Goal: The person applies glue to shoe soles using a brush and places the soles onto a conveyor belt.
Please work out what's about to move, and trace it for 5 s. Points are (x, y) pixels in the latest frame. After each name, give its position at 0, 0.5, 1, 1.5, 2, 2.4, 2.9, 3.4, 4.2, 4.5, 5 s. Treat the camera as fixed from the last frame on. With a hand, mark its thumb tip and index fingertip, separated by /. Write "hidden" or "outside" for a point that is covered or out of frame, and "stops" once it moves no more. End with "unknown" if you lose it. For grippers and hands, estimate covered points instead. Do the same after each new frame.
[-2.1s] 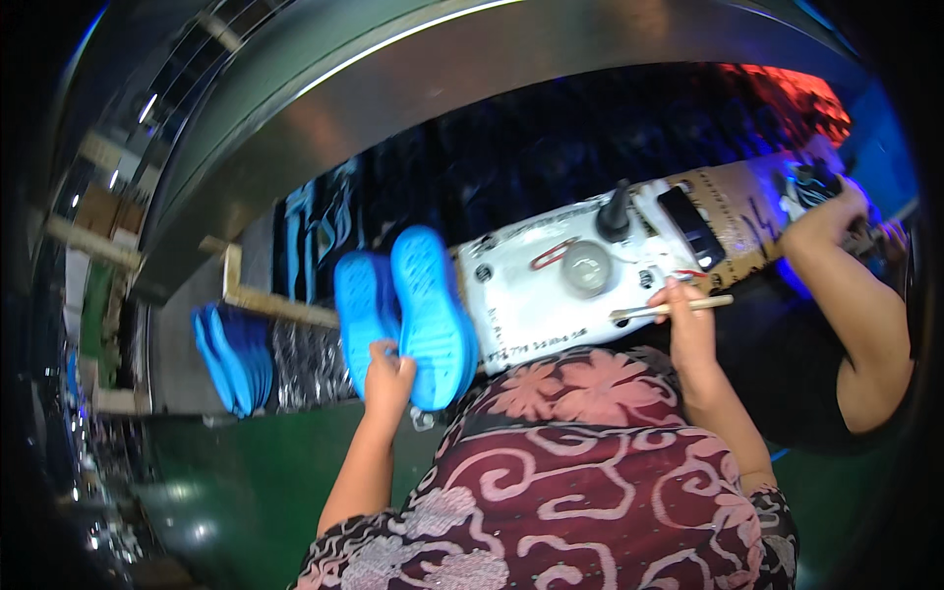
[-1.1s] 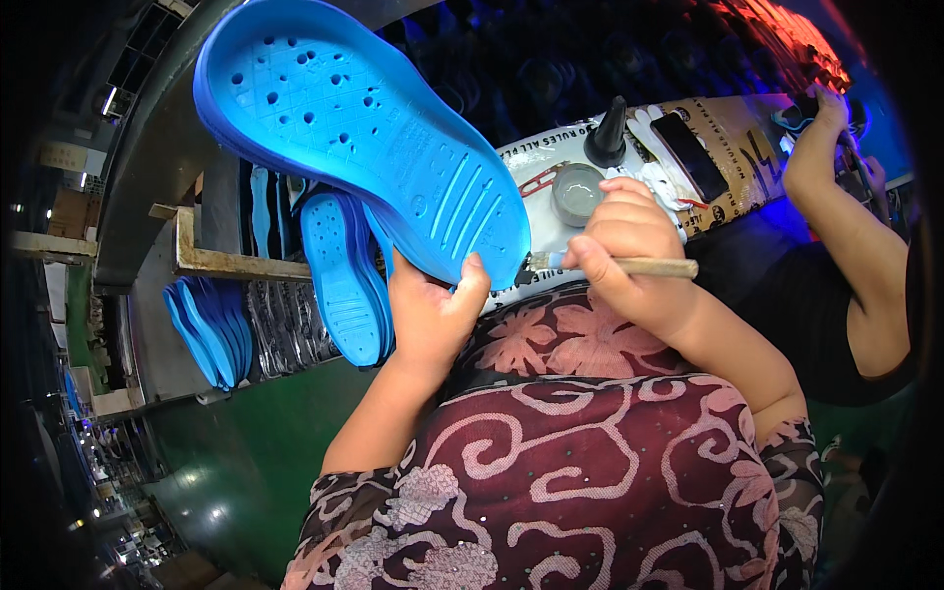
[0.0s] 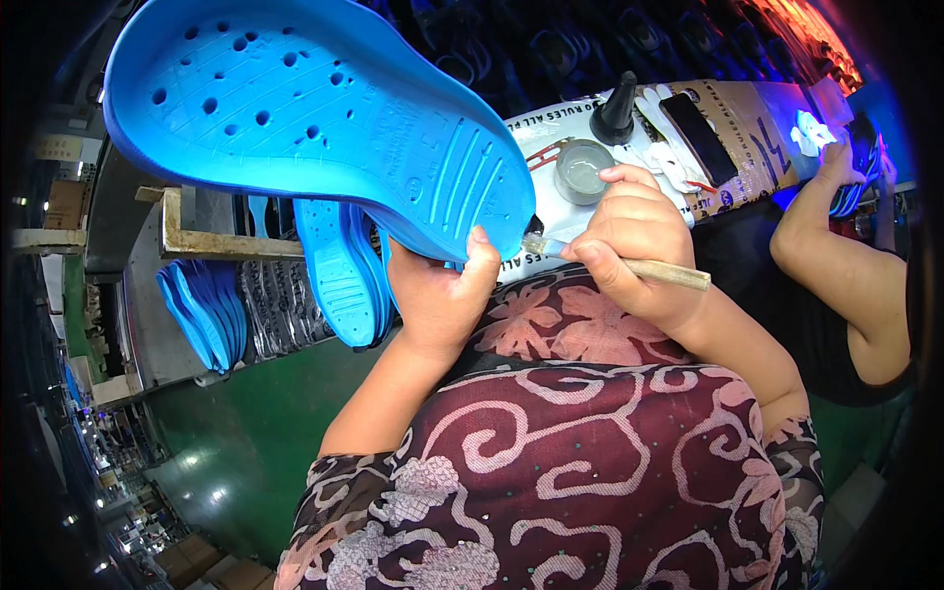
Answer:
wooden-handled glue brush: (619, 263) (632, 258) (731, 237) (768, 250) (721, 230) (675, 209) (649, 209) (610, 250) (608, 261) (600, 265) (627, 253)
blue shoe sole: (354, 133) (328, 146) outside hidden hidden hidden hidden hidden hidden hidden hidden
blue shoe sole: (336, 268) (336, 268) (336, 268) (336, 268) (336, 268) (336, 255) (330, 193) (310, 144) (294, 169) (281, 180) (286, 177)
left hand: (481, 230)/(436, 193) (487, 234)/(457, 205) (546, 245)/(521, 110) unknown
right hand: (581, 248)/(590, 256) (591, 238)/(600, 247) (718, 210)/(703, 233) (769, 227)/(747, 243) (718, 205)/(694, 221) (668, 183)/(648, 207) (628, 175)/(610, 213) (564, 232)/(580, 245) (566, 250)/(580, 255) (562, 255)/(575, 260) (591, 231)/(591, 250)

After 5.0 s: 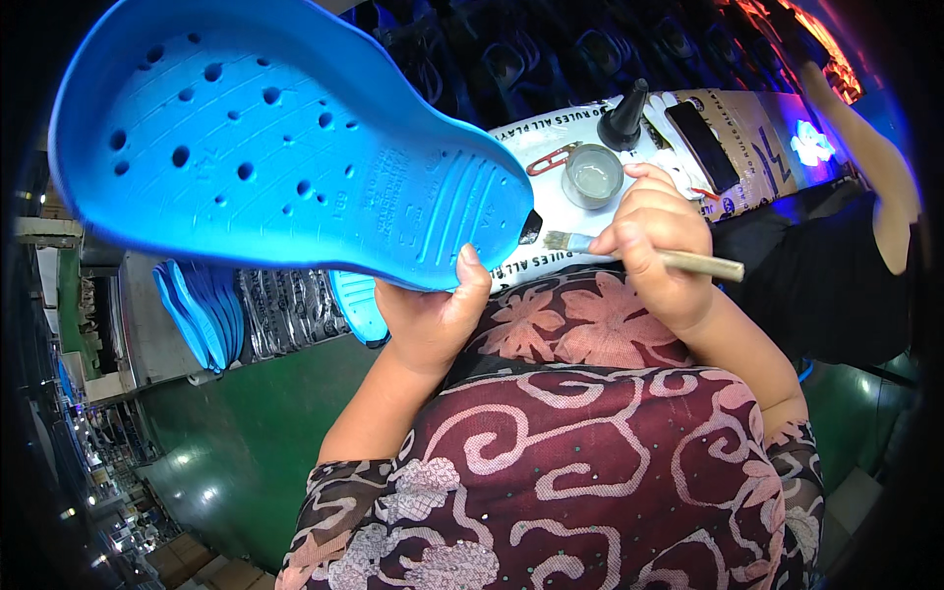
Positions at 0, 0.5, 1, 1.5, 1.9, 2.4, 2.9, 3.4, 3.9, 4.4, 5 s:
wooden-handled glue brush: (643, 255) (646, 246) (684, 233) (772, 263) (762, 250) (717, 223) (621, 177) (636, 175) (686, 180) (634, 251) (617, 241)
blue shoe sole: (317, 162) (341, 150) (363, 80) hidden hidden hidden hidden hidden hidden hidden hidden
blue shoe sole: (454, 235) (454, 235) (454, 235) (454, 235) (454, 235) (454, 235) (454, 235) (427, 220) (397, 196) (394, 112) (399, 105)
left hand: (475, 254)/(427, 208) (471, 245)/(412, 199) (474, 237)/(416, 177) (845, 85)/(795, 41) unknown
right hand: (610, 233)/(608, 252) (614, 227)/(608, 248) (658, 210)/(654, 225) (753, 223)/(735, 238) (760, 222)/(743, 236) (708, 199)/(691, 216) (602, 167)/(610, 174) (623, 155)/(625, 170) (686, 149)/(661, 171) (593, 234)/(597, 252) (574, 229)/(587, 239)

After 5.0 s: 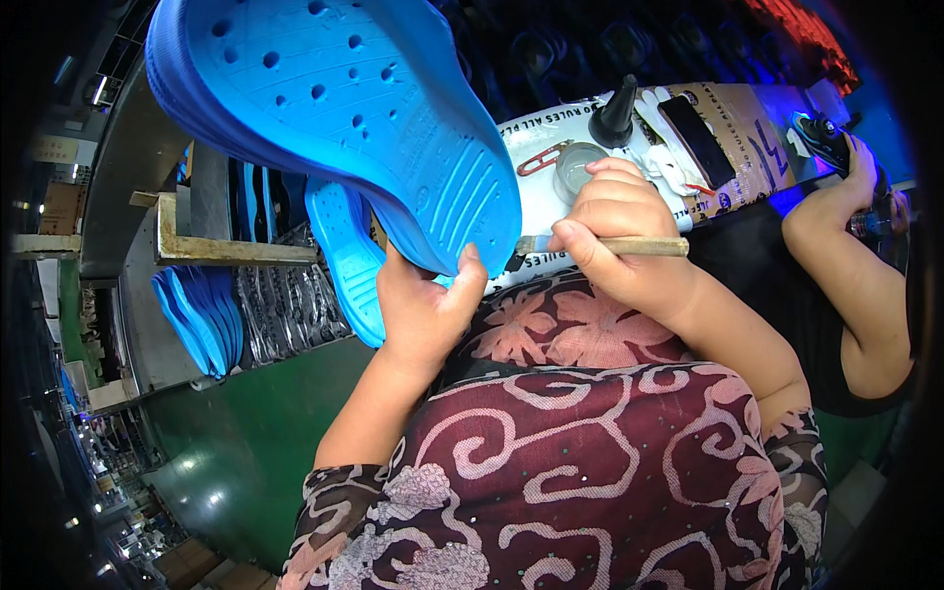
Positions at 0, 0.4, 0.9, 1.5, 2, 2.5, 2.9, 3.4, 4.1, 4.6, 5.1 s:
wooden-handled glue brush: (605, 245) (605, 258) (610, 256) (628, 249) (683, 226) (746, 244) (744, 234) (677, 210) (613, 172) (654, 162) (618, 228)
blue shoe sole: (369, 118) (347, 132) (301, 188) (288, 225) (276, 138) hidden hidden hidden hidden hidden hidden
blue shoe sole: (347, 263) (347, 263) (347, 263) (347, 263) (347, 263) (347, 263) (347, 263) (346, 265) (371, 255) (317, 243) (337, 131)
left hand: (472, 250)/(438, 208) (474, 248)/(441, 214) (481, 248)/(451, 216) (480, 245)/(460, 221) (466, 211)/(431, 173) unknown
right hand: (560, 234)/(575, 243) (561, 247)/(579, 250) (564, 243)/(575, 252) (580, 234)/(591, 246) (668, 187)/(650, 220) (747, 212)/(723, 230) (746, 209)/(725, 223) (673, 184)/(652, 204) (596, 162)/(605, 171) (637, 138)/(627, 161) (582, 205)/(582, 223)

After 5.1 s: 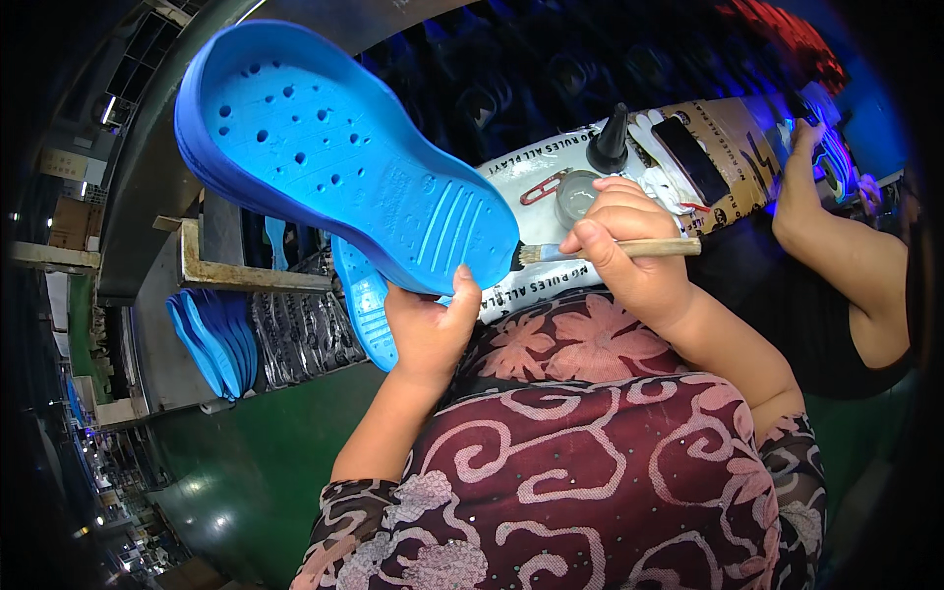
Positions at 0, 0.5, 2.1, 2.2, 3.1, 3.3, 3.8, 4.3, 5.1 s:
wooden-handled glue brush: (611, 249) (603, 250) (591, 273) (590, 271) (732, 248) (747, 246) (709, 240) (666, 243) (613, 267)
blue shoe sole: (361, 170) hidden (320, 211) (321, 209) hidden hidden hidden hidden hidden
blue shoe sole: (449, 277) (449, 277) (449, 277) (449, 277) (449, 277) (449, 277) (449, 277) (427, 278) (379, 175)
right hand: (577, 230)/(579, 247) (565, 228)/(575, 249) (548, 259)/(566, 263) (549, 258)/(568, 263) (723, 223)/(715, 239) (733, 222)/(728, 237) (701, 218)/(689, 236) (651, 223)/(638, 242) (575, 252)/(586, 269)

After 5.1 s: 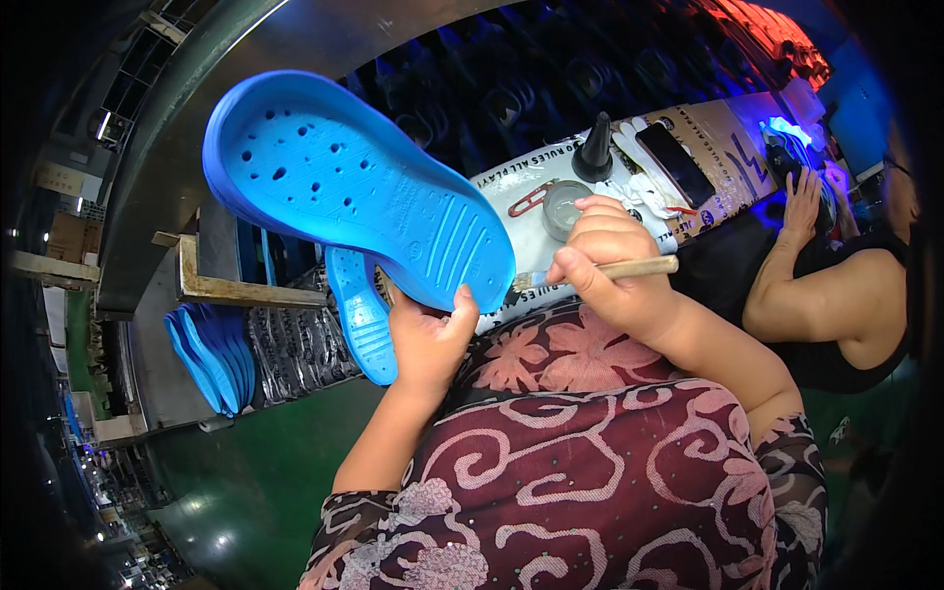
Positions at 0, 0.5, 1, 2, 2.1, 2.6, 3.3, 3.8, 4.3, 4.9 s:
wooden-handled glue brush: (596, 271) (595, 274) (584, 286) (597, 280) (617, 267) (711, 252) (709, 250) (657, 230) (597, 205) (641, 193)
blue shoe sole: (369, 192) (369, 184) (353, 193) (326, 224) (320, 223) (753, 69) hidden hidden hidden hidden
blue shoe sole: (361, 313) (361, 313) (361, 313) (361, 313) (361, 313) (361, 313) (361, 313) (371, 300) (377, 317) (356, 262)
left hand: (465, 288)/(426, 251) (467, 280)/(434, 248) (476, 285)/(452, 258) (480, 284)/(456, 262) (482, 277)/(454, 250) (690, 230)/(641, 146) (528, 142)/(520, 135) (361, 337)/(353, 328) (369, 355)/(367, 344) (415, 324)/(389, 301)
right hand: (557, 259)/(570, 275) (557, 260)/(574, 271) (542, 280)/(561, 282) (556, 268)/(574, 277) (579, 250)/(593, 265) (688, 225)/(680, 253) (709, 224)/(690, 247) (641, 211)/(627, 231) (579, 198)/(589, 208) (635, 163)/(617, 190)

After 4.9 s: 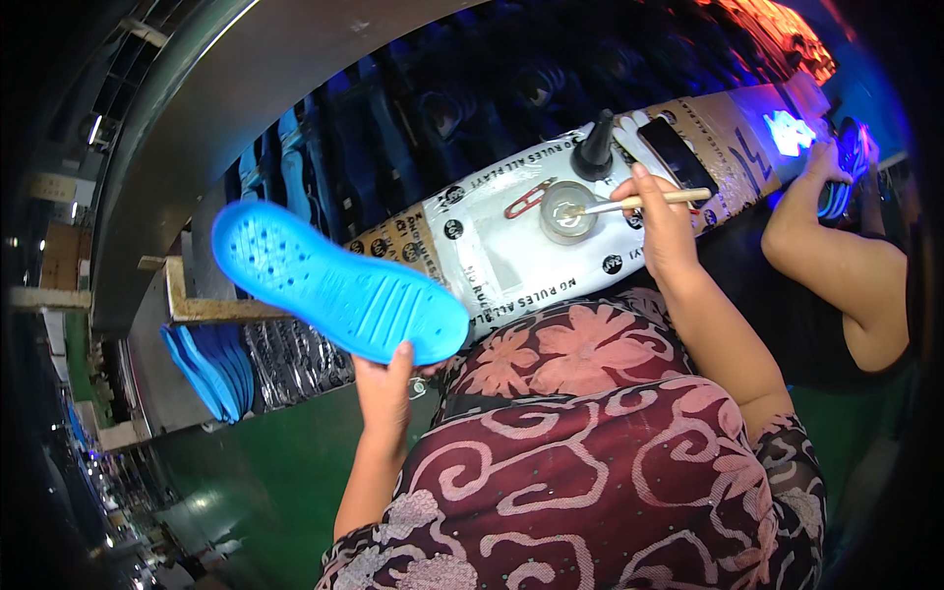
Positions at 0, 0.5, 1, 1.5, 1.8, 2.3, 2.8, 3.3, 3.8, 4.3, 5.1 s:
wooden-handled glue brush: (643, 201) (587, 287) (575, 284) (576, 292) (580, 295) (577, 298) (660, 259) (724, 251) (710, 233) (605, 206) (306, 353)
blue shoe sole: (342, 288) (338, 215) (333, 219) (318, 244) (299, 285) (315, 301) (255, 235) hidden hidden hidden hidden
left hand: (408, 341)/(381, 316) (455, 308)/(434, 277) (459, 316)/(443, 294) (464, 313)/(450, 297) (473, 318)/(454, 289) (477, 313)/(460, 287) (429, 297)/(394, 256) unknown
right hand: (637, 168)/(617, 196) (548, 273)/(555, 289) (530, 273)/(546, 285) (535, 282)/(560, 292) (530, 286)/(557, 296) (528, 294)/(553, 296) (635, 227)/(633, 254) (717, 222)/(703, 244) (716, 205)/(702, 229) (604, 165)/(597, 202) (312, 381)/(294, 347)

